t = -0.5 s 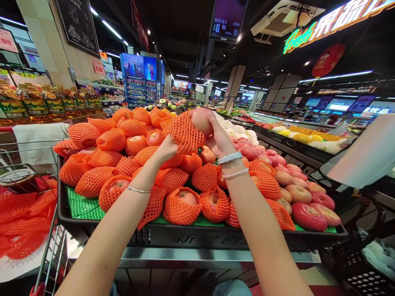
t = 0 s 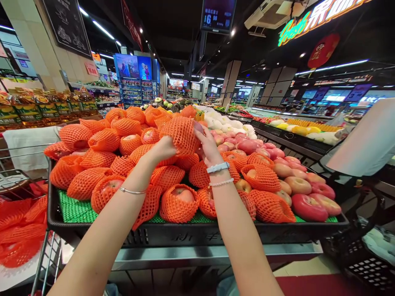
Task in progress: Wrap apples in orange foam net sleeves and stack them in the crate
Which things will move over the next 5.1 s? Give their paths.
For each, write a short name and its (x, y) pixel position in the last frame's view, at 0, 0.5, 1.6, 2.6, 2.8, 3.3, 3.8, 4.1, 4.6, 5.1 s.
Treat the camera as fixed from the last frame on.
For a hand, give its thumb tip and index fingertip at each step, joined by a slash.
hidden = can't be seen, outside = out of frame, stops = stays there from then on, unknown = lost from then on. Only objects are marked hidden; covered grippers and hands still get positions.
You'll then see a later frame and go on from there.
pinkish red apple: (187, 134) (180, 134) (177, 124) (186, 123) (186, 122) (210, 124) (195, 121) (191, 117) (191, 120) (185, 132)
orange foam net sleeve: (180, 135) (176, 134) (176, 124) (184, 122) (183, 121) (209, 123) (195, 123) (191, 122) (190, 123) (183, 132)
left hand: (185, 151)/(185, 148) (177, 145)/(178, 145) (181, 126)/(175, 123) (191, 132)/(186, 125) (190, 134)/(186, 128) (177, 118)/(186, 133) (196, 134)/(191, 116) (190, 139)/(179, 106) (191, 141)/(184, 108) (179, 118)/(184, 123)
right hand: (192, 130)/(193, 125) (184, 129)/(187, 121) (182, 131)/(194, 129) (210, 125)/(179, 117) (211, 123)/(180, 116) (224, 122)/(209, 117) (194, 128)/(212, 108) (187, 139)/(211, 104) (181, 141)/(214, 108) (212, 122)/(188, 121)

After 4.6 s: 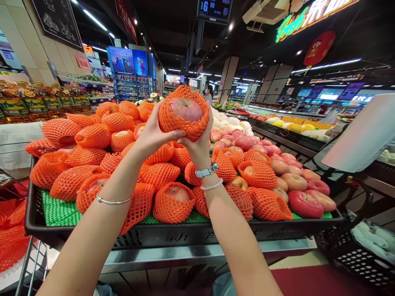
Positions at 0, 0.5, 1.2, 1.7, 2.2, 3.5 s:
pinkish red apple: (185, 112) (179, 126) (182, 132) (185, 124) (184, 123) (186, 118)
orange foam net sleeve: (184, 116) (177, 126) (181, 132) (184, 124) (183, 123) (186, 118)
left hand: (185, 135)/(177, 100) (172, 110)/(179, 117) (173, 115)/(183, 120) (180, 118)/(183, 117) (174, 114)/(183, 119) (154, 108)/(179, 106)
right hand: (174, 135)/(210, 100) (208, 115)/(183, 115) (190, 123)/(196, 114) (194, 121)/(201, 113) (180, 123)/(196, 113) (172, 130)/(194, 108)

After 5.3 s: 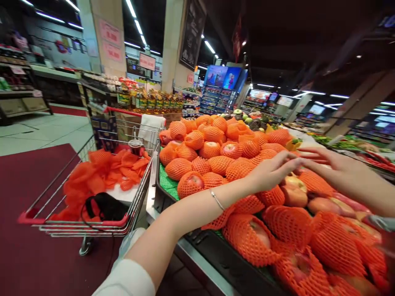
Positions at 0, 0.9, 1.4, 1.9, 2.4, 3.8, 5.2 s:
orange foam net sleeve: hidden hidden (132, 180) (205, 140) (288, 166) (262, 156) (251, 161)
yellowish red apple: (361, 283) (361, 283) (361, 283) (361, 283) (361, 283) hidden (365, 272)
left hand: (298, 157)/(307, 162) (128, 193)/(123, 187) (131, 189)/(129, 189) (209, 146)/(210, 129) (286, 176)/(296, 153) (269, 171)/(262, 150) (244, 167)/(250, 162)
right hand: (296, 156)/(290, 152) (256, 186)/(251, 183) (252, 184)/(248, 182) (274, 178)/(269, 172) (293, 178)/(300, 176) (317, 199)/(310, 191) outside/(360, 253)

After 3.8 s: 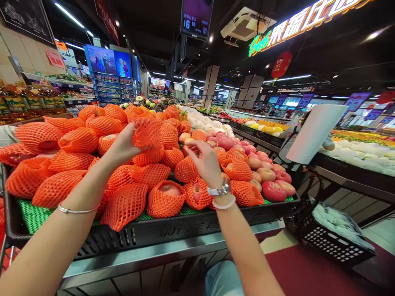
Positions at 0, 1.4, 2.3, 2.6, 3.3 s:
orange foam net sleeve: (147, 134) (146, 142) (157, 137) stops
yellowish red apple: hidden (222, 173) (184, 119) (176, 128) (161, 139)
left hand: (156, 144)/(147, 129) (144, 150)/(145, 144) (159, 148)/(156, 133) (162, 151)/(156, 133) (164, 155)/(156, 134)
right hand: (188, 149)/(184, 146) (228, 182)/(219, 166) (196, 122)/(184, 116) (184, 129)/(178, 128) (169, 138)/(165, 135)

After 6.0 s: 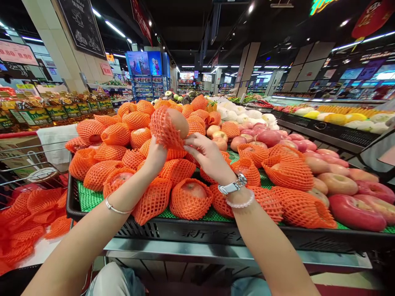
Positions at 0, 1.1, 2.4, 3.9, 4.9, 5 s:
orange foam net sleeve: (164, 128) (178, 133) (191, 136) (193, 143) (189, 141) (190, 141)
yellowish red apple: (174, 125) (184, 135) (193, 135) (198, 146) (194, 141) (194, 142)
left hand: (171, 130)/(170, 130) (194, 152)/(172, 121) (201, 165)/(185, 116) (199, 169)/(192, 127) (201, 167)/(186, 122) (201, 166)/(184, 121)
right hand: (181, 146)/(179, 151) (193, 135)/(175, 132) (205, 128)/(196, 117) (211, 134)/(206, 112) (192, 138)/(190, 117) (202, 131)/(190, 118)

